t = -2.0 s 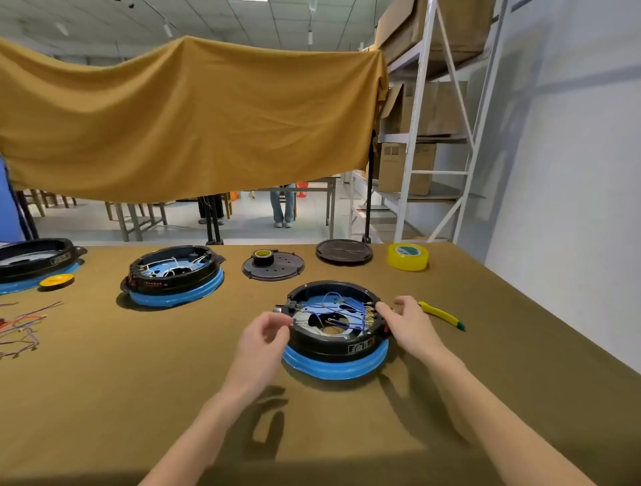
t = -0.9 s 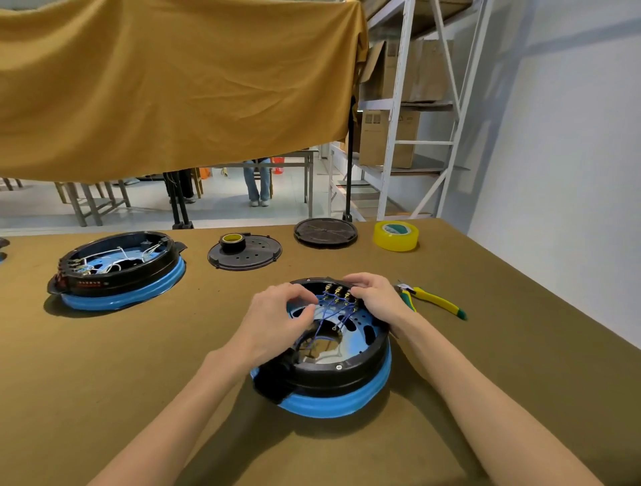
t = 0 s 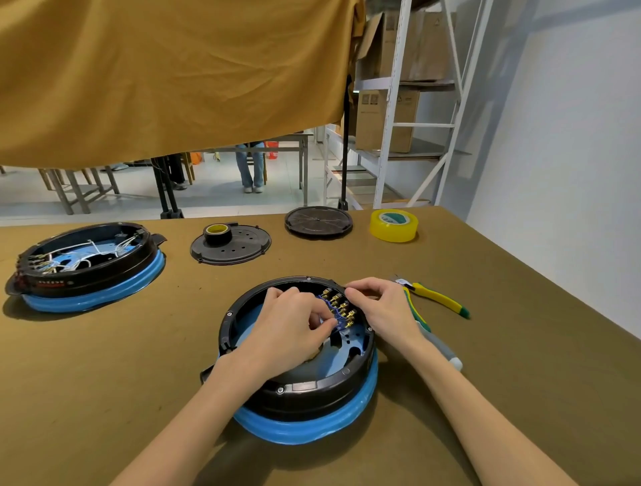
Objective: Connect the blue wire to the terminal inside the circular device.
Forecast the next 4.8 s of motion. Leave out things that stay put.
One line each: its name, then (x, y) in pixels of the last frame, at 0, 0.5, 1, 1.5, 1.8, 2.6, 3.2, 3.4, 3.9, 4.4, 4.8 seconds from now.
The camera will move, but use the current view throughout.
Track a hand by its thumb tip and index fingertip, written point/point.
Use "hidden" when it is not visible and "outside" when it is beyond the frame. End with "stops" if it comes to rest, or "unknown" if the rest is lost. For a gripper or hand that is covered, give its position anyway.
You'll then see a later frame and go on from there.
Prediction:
round black and blue device with blue wires: (297, 356) (303, 370) (336, 378) (332, 384) (331, 386) (329, 390) (332, 388) (332, 391) stops
left hand: (336, 312)/(334, 320) (287, 289)/(294, 275) (287, 300)/(298, 287) (273, 323)/(288, 293) (271, 326)/(288, 295) (285, 318)/(281, 303) (287, 321)/(287, 298) (285, 320)/(288, 297) (282, 318)/(283, 295) (278, 321)/(284, 295) (274, 330)/(284, 298)
right hand: (348, 290)/(343, 287) (341, 301)/(341, 290) (341, 298)/(338, 300) (321, 303)/(315, 309) (304, 307)/(304, 315) (296, 313)/(300, 322) (295, 311)/(300, 320) (295, 312)/(298, 322) (295, 313)/(301, 323) (278, 324)/(287, 327) (282, 322)/(291, 328)

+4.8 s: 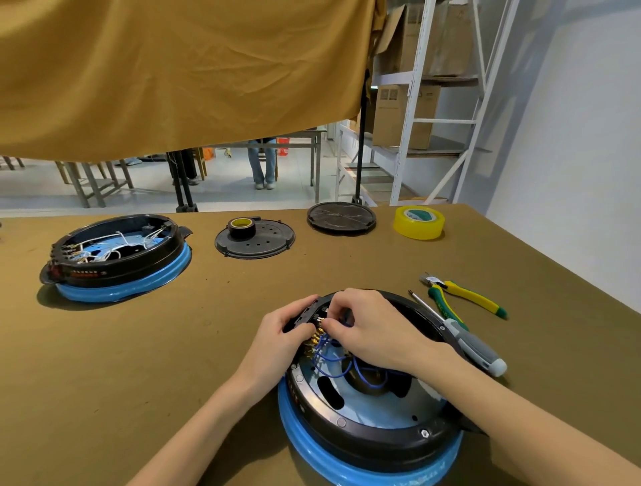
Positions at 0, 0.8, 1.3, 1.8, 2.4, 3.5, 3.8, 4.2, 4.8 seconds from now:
round black and blue device with blue wires: (370, 391) (369, 393) (370, 391) (373, 396) (373, 396) (373, 394) (374, 393) (373, 392) (343, 376)
short blue wire with brass connectors: hidden hidden hidden hidden hidden hidden hidden (357, 320) (377, 302)
left hand: (314, 325)/(320, 293) (308, 326)/(318, 294) (302, 304)/(316, 291) (304, 312)/(316, 295) (311, 317)/(325, 303) (308, 316)/(324, 301) (307, 317)/(321, 297) (305, 314)/(321, 297) (285, 303)/(304, 295)
right hand: (321, 317)/(329, 323) (324, 316)/(333, 324) (311, 331)/(318, 333) (313, 332)/(324, 338) (312, 328)/(326, 335) (310, 334)/(317, 328) (310, 342)/(321, 346) (335, 320)/(342, 326) (394, 277)/(397, 280)

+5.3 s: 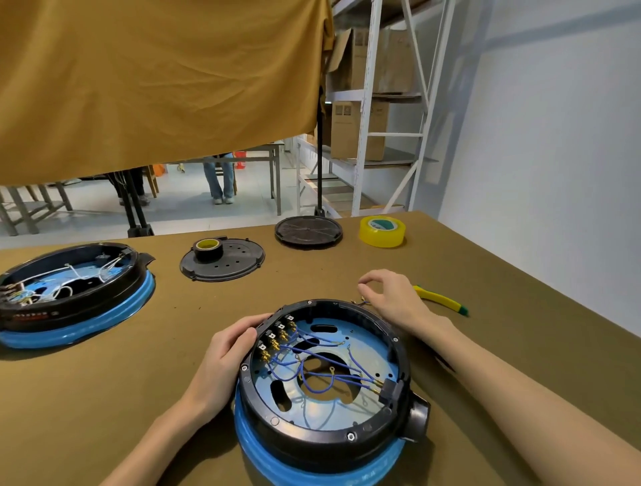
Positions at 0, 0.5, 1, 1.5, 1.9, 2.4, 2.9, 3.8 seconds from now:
left hand: (258, 326)/(279, 314) (247, 335)/(270, 316) (244, 340)/(266, 320) (249, 340)/(266, 318) (250, 336)/(270, 316) (274, 339)/(273, 310) (279, 345)/(286, 324) (274, 345)/(273, 314)
right hand: (360, 283)/(357, 283) (338, 317)/(335, 306) (277, 334)/(283, 340) stops

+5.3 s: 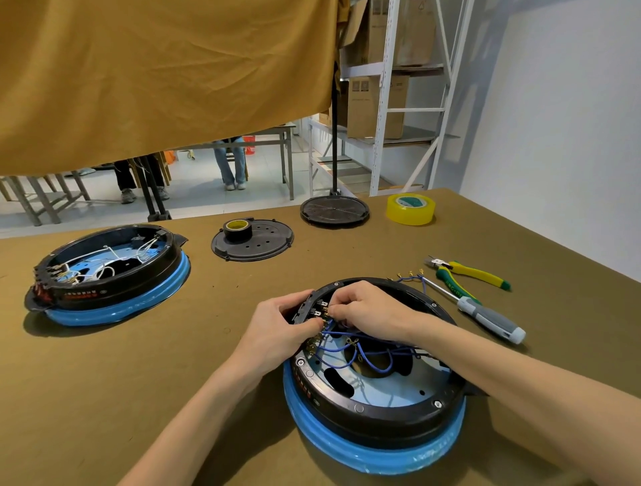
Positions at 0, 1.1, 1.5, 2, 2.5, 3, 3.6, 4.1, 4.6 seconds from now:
left hand: (319, 323)/(318, 290) (320, 316)/(316, 285) (305, 309)/(310, 286) stops
right hand: (329, 309)/(332, 322) (332, 310)/(339, 319) (324, 319)/(323, 316) (319, 317)/(322, 322) (318, 313)/(319, 319) (325, 320)/(325, 326) (323, 317)/(325, 322) (317, 317)/(326, 325) (322, 317)/(330, 325)

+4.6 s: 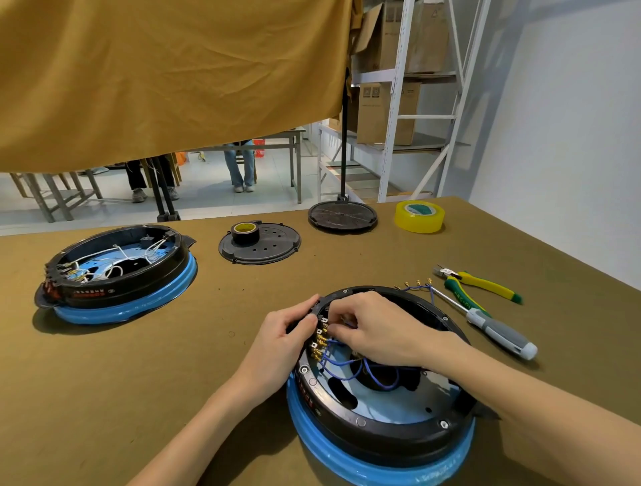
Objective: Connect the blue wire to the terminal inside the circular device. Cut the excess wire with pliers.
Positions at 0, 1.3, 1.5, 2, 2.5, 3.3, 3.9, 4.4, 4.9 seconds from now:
round black and blue device with blue wires: (382, 387) (380, 370) (380, 370) (379, 369) (380, 379) stops
yellow and green pliers: (468, 286) (464, 278) (469, 281) (443, 252) (396, 335) (388, 330) (376, 327) (391, 338) (394, 344)
left hand: (311, 313)/(316, 289) (321, 304)/(333, 288) (320, 304)/(332, 287) (319, 304)/(331, 288) (315, 308)/(327, 292) (315, 308)/(325, 289) stops
right hand: (328, 324)/(335, 333) (449, 276)/(473, 267) (449, 286)/(476, 280) (417, 253)/(422, 256) (373, 339)/(387, 319) (362, 328)/(388, 315) (356, 315)/(382, 306) (361, 335)/(391, 324) (362, 337)/(394, 324)

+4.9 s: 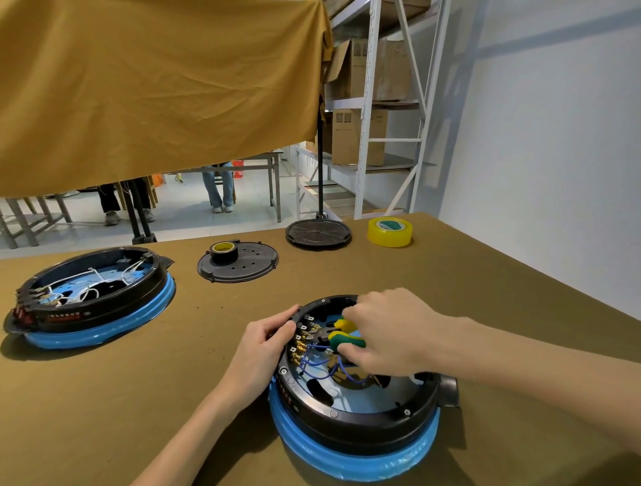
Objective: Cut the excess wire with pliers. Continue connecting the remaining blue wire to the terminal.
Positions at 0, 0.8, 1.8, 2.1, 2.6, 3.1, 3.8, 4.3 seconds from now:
round black and blue device with blue wires: (355, 385) (348, 378) (348, 383) (335, 386) stops
yellow and green pliers: (346, 335) (374, 331) (400, 284) (434, 274) (462, 293) stops
left hand: (291, 319)/(298, 300) (287, 316)/(294, 299) (288, 319)/(296, 303) (278, 321)/(290, 306) stops
right hand: (334, 342)/(363, 330) (350, 336)/(371, 323) (382, 283)/(402, 299) (413, 277)/(431, 289) (414, 268)/(427, 265) (300, 330)/(316, 336) (294, 340)/(304, 343) (299, 337)/(314, 340)

